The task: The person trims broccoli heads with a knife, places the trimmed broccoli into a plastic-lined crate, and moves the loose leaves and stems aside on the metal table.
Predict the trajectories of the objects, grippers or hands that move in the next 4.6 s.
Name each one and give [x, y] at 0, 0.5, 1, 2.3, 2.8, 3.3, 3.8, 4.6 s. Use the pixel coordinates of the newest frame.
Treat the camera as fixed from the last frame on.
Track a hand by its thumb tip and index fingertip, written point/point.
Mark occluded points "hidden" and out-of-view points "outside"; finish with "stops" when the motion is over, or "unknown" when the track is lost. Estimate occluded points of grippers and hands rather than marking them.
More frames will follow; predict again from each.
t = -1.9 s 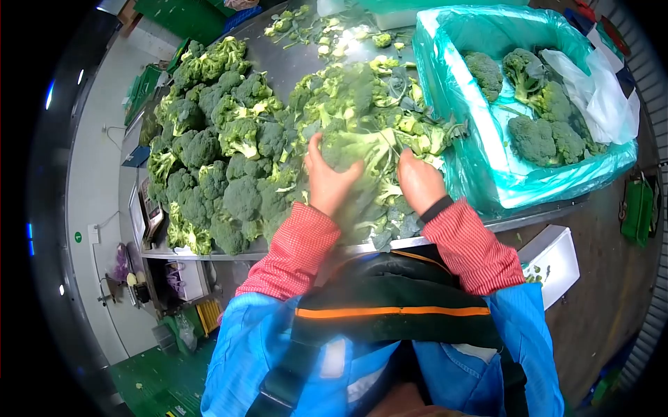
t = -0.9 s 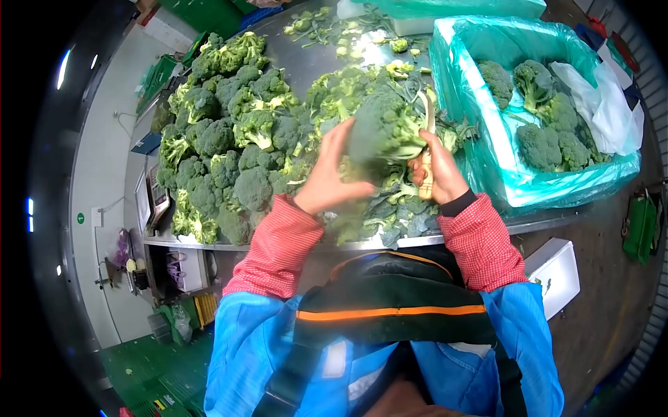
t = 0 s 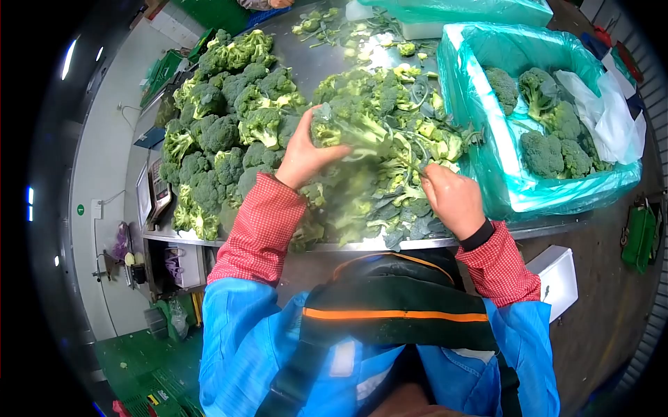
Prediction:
curved knife: [417, 167] [395, 143] [401, 133] [397, 159] hidden hidden hidden [437, 160]
broccoli head: [348, 127] [339, 143] [356, 141] [265, 126] [236, 145] stops
broccoli head: [501, 90] [501, 90] [501, 90] [501, 90] [501, 90] [501, 90] [523, 82] [374, 141]
left hand: [350, 151]/[326, 106] [335, 155]/[310, 124] [358, 159]/[335, 118] [263, 141]/[246, 120] [290, 98]/[264, 66] [506, 98]/[532, 91] [515, 82]/[524, 59] [356, 136]/[324, 130]
right hand: [422, 179]/[431, 178] [401, 167]/[406, 158] [393, 157]/[393, 151] [404, 178]/[410, 177] [412, 201]/[416, 197] [456, 229]/[457, 219] [483, 228]/[482, 230] [440, 178]/[444, 167]

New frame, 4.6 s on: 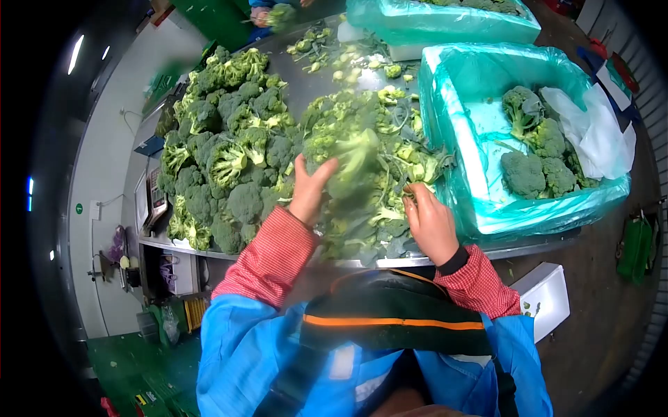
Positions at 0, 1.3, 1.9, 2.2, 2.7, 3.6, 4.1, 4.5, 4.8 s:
curved knife: [405, 183] [368, 175] [353, 170] [355, 150] [347, 158] [324, 171] [341, 195] [331, 191] [381, 157]
broccoli head: [351, 165] [321, 149] [306, 162] [283, 163] [269, 187] [268, 176] [290, 185] [275, 174] [256, 172]
left hand: [331, 161]/[305, 153] [319, 157]/[301, 132] [305, 174]/[285, 150] [273, 178]/[265, 148] [246, 194]/[267, 174] [272, 199]/[259, 163] [295, 192]/[284, 163] [287, 187]/[261, 166] [263, 187]/[239, 172]
right hand: [408, 201]/[412, 190] [405, 185]/[406, 185] [390, 170]/[387, 163] [365, 172]/[367, 173] [349, 184]/[345, 194] [319, 181]/[316, 194] [327, 206]/[333, 187] [357, 202]/[358, 197] [388, 177]/[388, 171]

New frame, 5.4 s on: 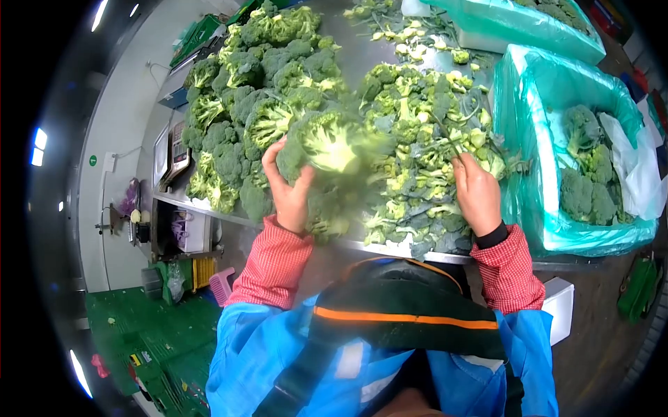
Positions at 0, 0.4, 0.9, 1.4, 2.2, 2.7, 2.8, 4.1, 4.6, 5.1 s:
curved knife: [449, 141] [419, 169] hidden hidden hidden [543, 173] [515, 163] [457, 169] [449, 157] [466, 167]
broccoli head: [323, 147] [311, 137] [249, 71] hidden hidden hidden [255, 77] stops
broccoli head: [576, 195] [576, 195] [576, 195] [576, 195] [597, 156] [506, 125] [473, 143] [411, 157] [418, 159] [396, 144]
left hand: [311, 167]/[283, 143] [289, 148]/[274, 130] [251, 77]/[224, 75] [582, 175]/[602, 150] [608, 159]/[594, 125] [490, 113]/[496, 101] [456, 136]/[467, 121] [412, 177]/[380, 131] [423, 184]/[396, 140] [381, 151]/[367, 107]
right hand: [454, 163]/[457, 164] [429, 186]/[432, 183] [426, 213]/[431, 209] [473, 245]/[478, 242] [507, 262]/[510, 257] [513, 207]/[530, 178] [490, 195]/[502, 171] [461, 186]/[466, 184] [461, 175]/[462, 174] [468, 182]/[477, 183]

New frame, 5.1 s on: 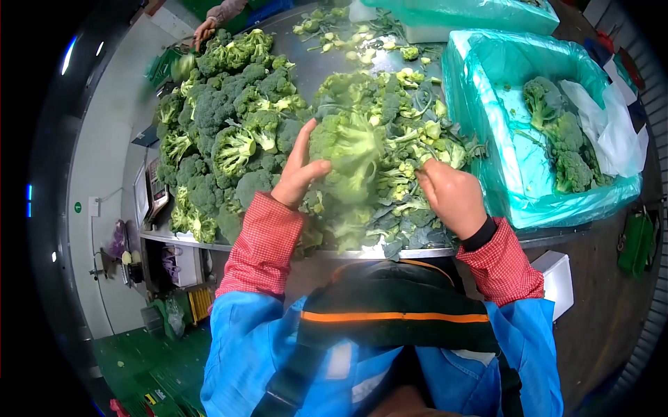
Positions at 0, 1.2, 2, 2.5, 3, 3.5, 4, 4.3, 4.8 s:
curved knife: [415, 163] [397, 158] [427, 166] [413, 164] [387, 181] [381, 170] [392, 153] [370, 158] [374, 181]
broccoli head: [347, 152] [339, 173] [388, 169] [369, 166] [334, 168] [342, 177] [344, 169] [278, 178] [195, 128]
left hand: [328, 163]/[314, 122] [330, 185]/[316, 120] [381, 214]/[369, 139] [357, 182]/[339, 142] [331, 190]/[313, 139] [310, 181]/[325, 157] [355, 203]/[314, 145] [277, 194]/[254, 159] [218, 154]/[191, 153]
right hand: [420, 177]/[429, 176] [397, 189]/[402, 173] [425, 158]/[419, 175] [413, 170]/[406, 197] [417, 190]/[425, 191] [375, 182]/[379, 160] [385, 167]/[378, 181] [367, 177]/[357, 181] [372, 211]/[369, 213]

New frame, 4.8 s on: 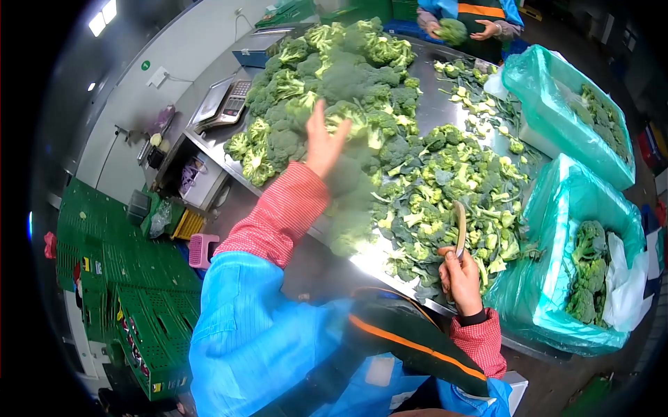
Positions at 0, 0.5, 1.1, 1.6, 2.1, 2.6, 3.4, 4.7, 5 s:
curved knife: [461, 231] hidden hidden hidden [487, 319] [508, 238] [505, 242] [487, 241] [507, 222]
broccoli head: [590, 240] [590, 240] [592, 246] [593, 253] [597, 193] [480, 209] [480, 212] [458, 188] [454, 195]
left hand: [348, 122]/[320, 101] [558, 205]/[569, 184] [587, 240]/[606, 230] [592, 249]/[601, 233] [599, 177]/[589, 155] [477, 198]/[462, 173] [475, 223]/[466, 187] [439, 198]/[446, 148] [446, 188]/[446, 157]
right hand: [446, 253]/[440, 253] [470, 301]/[465, 296] [486, 336]/[483, 323] [484, 336]/[480, 327] [482, 323]/[485, 309] [498, 264]/[501, 259] [501, 256]/[502, 257] [488, 253]/[491, 257] [493, 244]/[500, 233]

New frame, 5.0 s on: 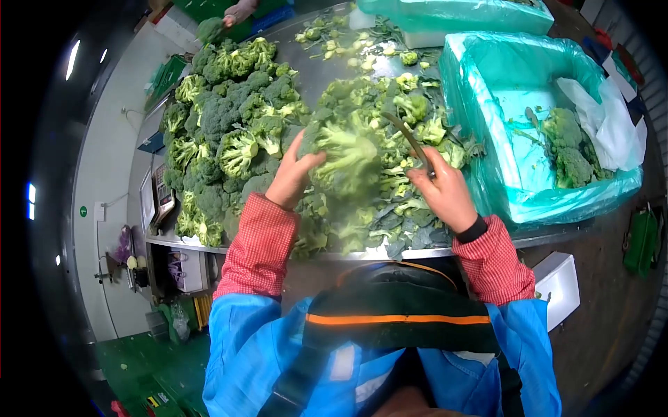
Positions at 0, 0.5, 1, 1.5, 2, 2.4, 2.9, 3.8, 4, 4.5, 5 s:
curved knife: [411, 142] [427, 148] [401, 179] [384, 177] [392, 167] hidden hidden hidden hidden hidden [513, 238]
broccoli head: [342, 153] [375, 160] [347, 161] [334, 166] [304, 174] [309, 145] hidden hidden hidden hidden hidden
broccoli head: [572, 167] [572, 167] [572, 167] [572, 167] [572, 167] [572, 167] [572, 167] [585, 146] [558, 169] [541, 162] [574, 133]
left hand: [324, 154]/[316, 123] [390, 196]/[348, 122] [333, 162]/[333, 123] [323, 168]/[317, 133] [302, 191]/[291, 144] [314, 157]/[305, 125] [570, 170]/[596, 158] [575, 87]/[563, 60] [558, 113]/[546, 88] [546, 167]/[543, 131] [575, 113]/[555, 75]
right hand: [409, 173]/[413, 157] [414, 148]/[412, 164] [427, 188]/[433, 186] [412, 178]/[415, 177] [395, 177]/[401, 178] [414, 212]/[416, 206] [471, 246]/[474, 242] [500, 250]/[500, 242] [487, 247]/[487, 239] [507, 248]/[508, 241] [507, 241]/[510, 229]

